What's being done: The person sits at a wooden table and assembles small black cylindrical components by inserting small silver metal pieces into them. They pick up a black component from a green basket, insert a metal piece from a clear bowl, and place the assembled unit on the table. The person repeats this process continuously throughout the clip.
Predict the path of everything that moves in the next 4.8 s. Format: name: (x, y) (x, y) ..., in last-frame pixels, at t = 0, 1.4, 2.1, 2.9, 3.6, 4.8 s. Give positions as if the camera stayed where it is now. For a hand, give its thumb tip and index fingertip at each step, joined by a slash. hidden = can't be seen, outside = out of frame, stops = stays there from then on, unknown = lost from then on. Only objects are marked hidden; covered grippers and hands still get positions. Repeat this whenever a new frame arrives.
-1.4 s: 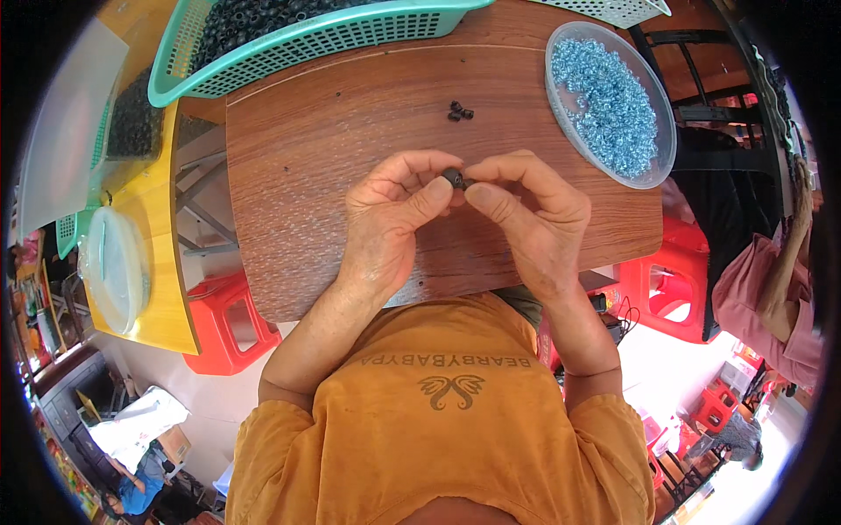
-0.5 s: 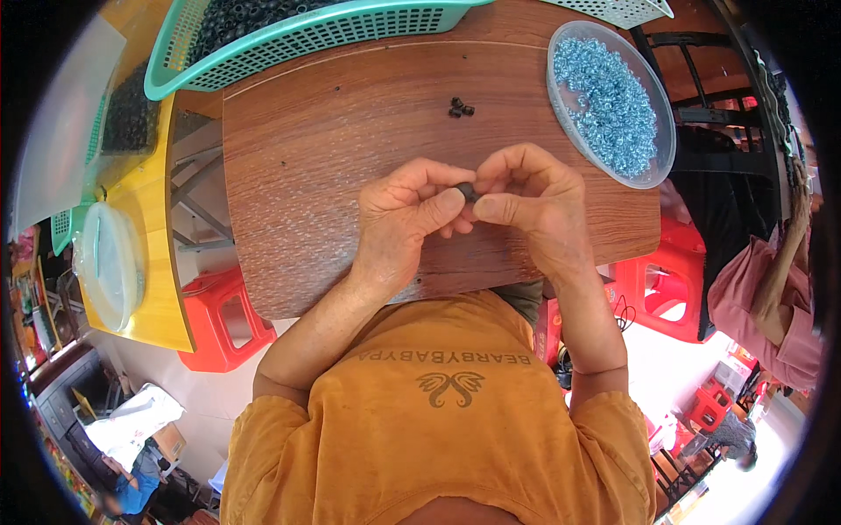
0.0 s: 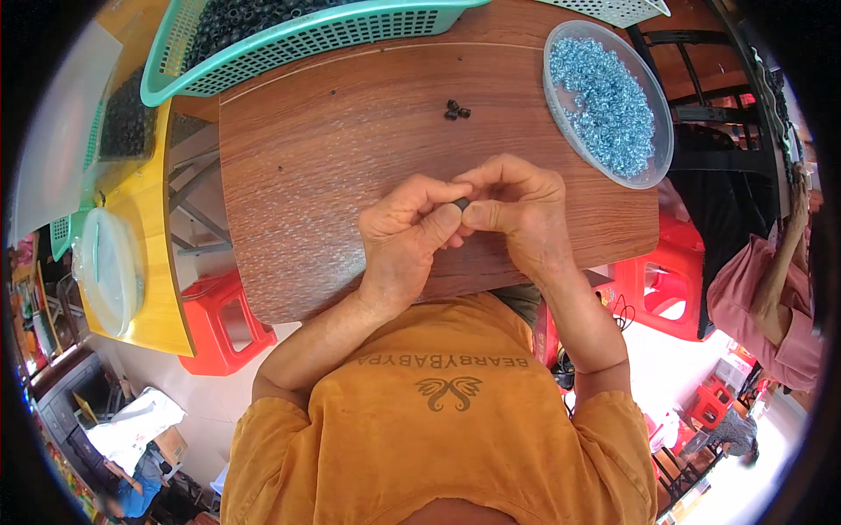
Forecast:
black round plastic shell: (461, 203) outside hidden hidden hidden hidden
black round plastic shell: hidden hidden hidden hidden (456, 130) (472, 153)
left hand: (456, 210)/(464, 195) (434, 187)/(439, 178) (284, 18)/outside (278, 12)/outside (431, 125)/(445, 118) (459, 152)/(463, 141)
right hand: (462, 215)/(462, 185) outside (610, 26)/(606, 19) (605, 122)/(600, 110) (475, 145)/(474, 119) (492, 163)/(494, 151)

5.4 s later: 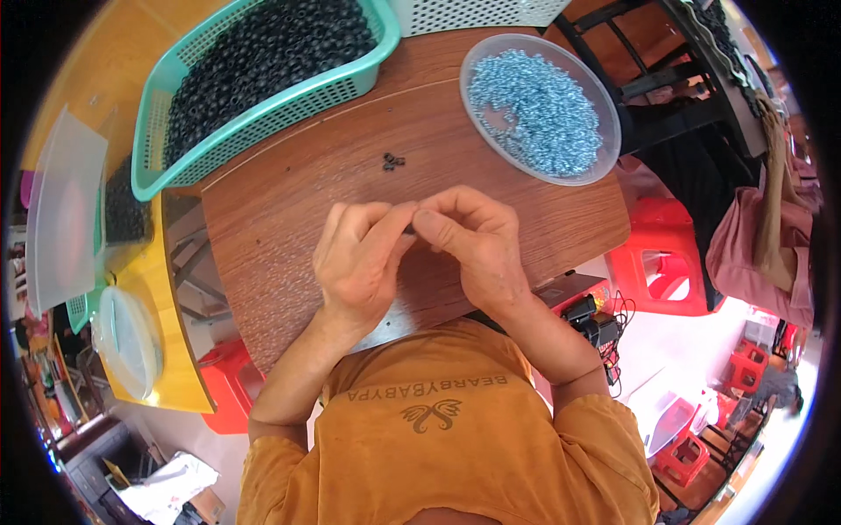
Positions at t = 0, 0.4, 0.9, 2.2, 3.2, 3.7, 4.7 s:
black round plastic shell: (410, 227) (418, 231) (405, 218) (419, 226) (385, 194) (387, 196) (398, 210)
left hand: (411, 236)/(409, 209) (427, 242)/(416, 220) (413, 223)/(406, 215) (421, 228)/(421, 220) (379, 193)/(389, 191) (382, 196)/(391, 193) (388, 210)/(400, 201)
right hand: (423, 216)/(419, 218) (432, 217)/(429, 227) (466, 193)/(465, 192) (506, 110)/(510, 105) (437, 165)/(429, 157) (430, 164)/(429, 156) (411, 215)/(420, 214)

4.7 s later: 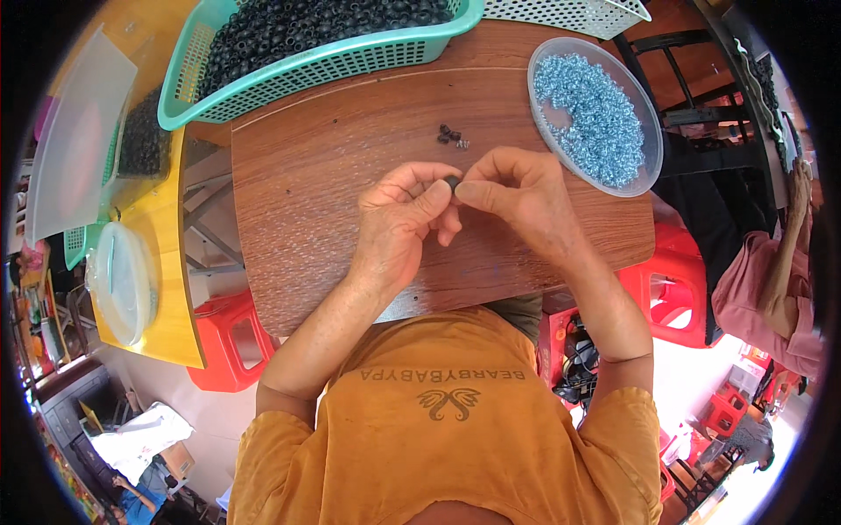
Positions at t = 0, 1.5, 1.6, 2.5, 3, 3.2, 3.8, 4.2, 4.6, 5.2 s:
black round plastic shell: (451, 182) (417, 166) (417, 167) (420, 172) (430, 177) (434, 182) (447, 190) (451, 195) (460, 212) (449, 198)
small black plastic plunger: (444, 130) hidden hidden (430, 173) (443, 177) (443, 184) (457, 193) hidden hidden hidden
left hand: (442, 181)/(453, 174) (404, 165)/(421, 161) (403, 164)/(421, 161) (407, 169)/(422, 166) (419, 176)/(432, 170) (423, 180)/(435, 171) (436, 190)/(447, 178) (440, 196)/(449, 183) (452, 215)/(460, 201) (440, 196)/(418, 155)
right hand: (465, 190)/(472, 192) (442, 106)/(450, 108) (442, 103)/(449, 105) (441, 179)/(438, 170) (453, 188)/(452, 175) (455, 196)/(453, 179) (463, 200)/(465, 183) (466, 204)/(468, 184) (468, 221)/(465, 192) (455, 216)/(449, 180)

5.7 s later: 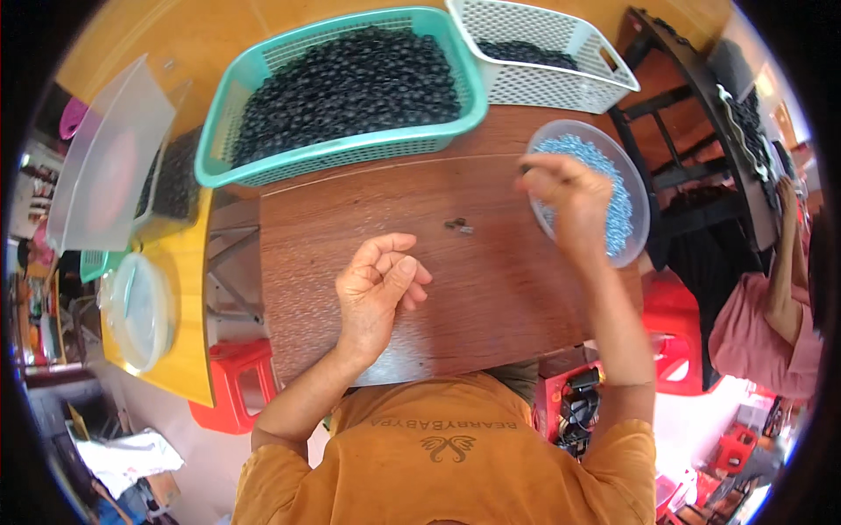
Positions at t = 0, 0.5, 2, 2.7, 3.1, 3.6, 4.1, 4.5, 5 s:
black round plastic shell: hidden hidden hidden hidden hidden (428, 245) (435, 272) (439, 280) (441, 289)
small silver metal spring: hidden hidden hidden hidden (475, 262) (478, 266) (471, 265) (469, 269) (447, 287)
left hand: (411, 259)/(410, 241) (331, 180)/(325, 162) (346, 175)/(350, 171) (456, 242)/(467, 231) (450, 240)/(457, 225) (451, 256)/(453, 249) (431, 274)/(437, 258) (436, 285)/(438, 264) (441, 295)/(439, 262)
right hand: (528, 180)/(524, 165) (543, 47)/(550, 25) (474, 235)/(479, 231) (476, 243)/(480, 241) (482, 234)/(487, 231) (490, 274)/(493, 267) (483, 269)/(481, 265) (474, 280)/(480, 267) (449, 300)/(457, 287)

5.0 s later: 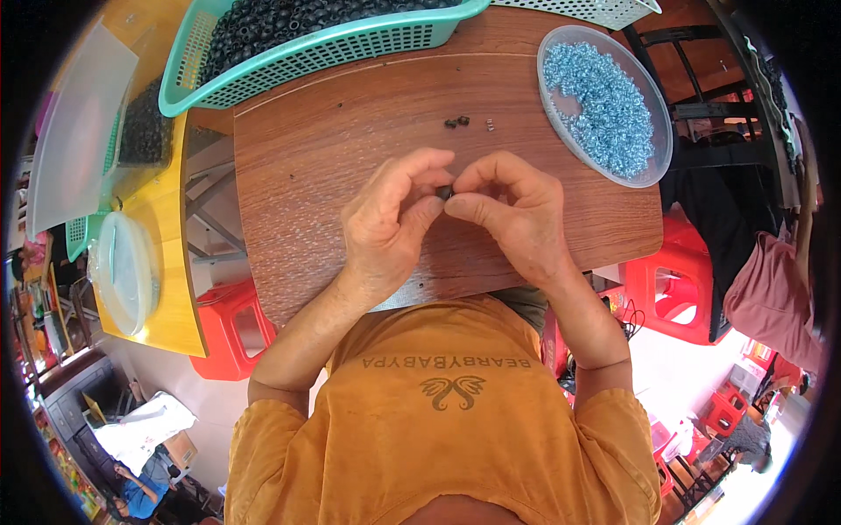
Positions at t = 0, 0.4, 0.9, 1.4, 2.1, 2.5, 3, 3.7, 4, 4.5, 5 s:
black round plastic shell: (443, 193) (442, 192) (429, 176) (431, 177) (442, 189) (448, 194) (448, 196) (452, 201) (455, 201) (533, 94) hidden
small black plastic plunger: (463, 121) (463, 121) (464, 121) (455, 153) (452, 190) hidden hidden hidden hidden hidden hidden
small silver metal spring: (451, 192) (442, 184) (433, 175) hidden hidden hidden hidden hidden hidden hidden hidden
left hand: (443, 201)/(440, 161) (447, 202)/(439, 178) (426, 183)/(422, 162) (424, 181)/(425, 163) (439, 197)/(437, 175) (445, 200)/(443, 180) (442, 194)/(440, 185) (445, 198)/(435, 177) (449, 201)/(428, 171) (367, 140)/(360, 128) (295, 28)/(299, 12)
right hand: (453, 206)/(463, 191) (452, 192)/(464, 191) (482, 129)/(477, 117) (467, 160)/(472, 150) (458, 198)/(459, 190) (463, 205)/(466, 191) (460, 206)/(456, 179) (459, 215)/(450, 190) (462, 214)/(453, 192) (538, 105)/(536, 87) outside

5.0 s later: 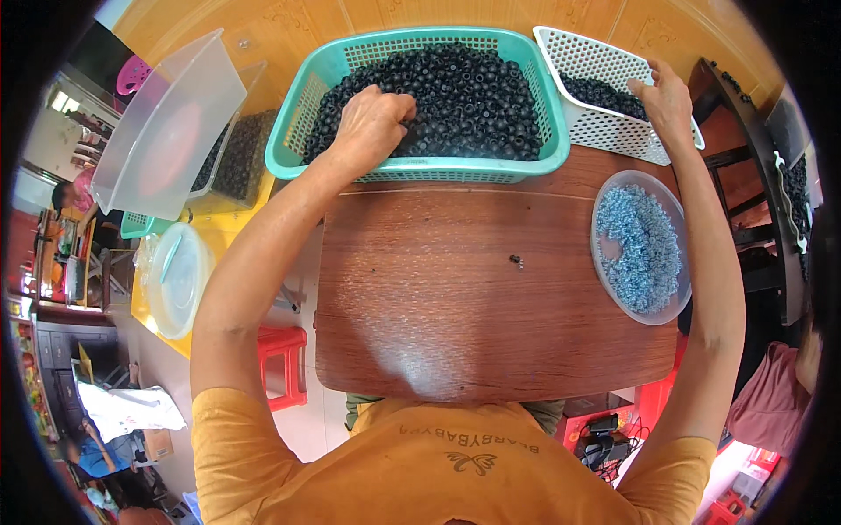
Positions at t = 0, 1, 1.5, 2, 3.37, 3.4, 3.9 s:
black round plastic shell: hidden hidden (473, 280) (491, 306) (498, 309) (498, 310) (503, 320)
small black plastic plunger: (514, 259) (514, 259) (514, 259) (514, 259) (508, 312) (508, 313) (511, 326)
small silver metal spring: (520, 264) (522, 259) (526, 272) (499, 308) hidden hidden hidden
left hand: (400, 130)/(406, 116) (397, 101)/(394, 82) (468, 282)/(476, 269) (490, 315)/(495, 296) (492, 310)/(495, 296) (493, 310)/(496, 297) (498, 319)/(501, 308)
right hand: (635, 78)/(647, 64) (522, 266)/(534, 263) (528, 282)/(532, 277) (507, 316)/(505, 312) (514, 316)/(517, 307) (513, 318)/(516, 307) (517, 330)/(518, 320)

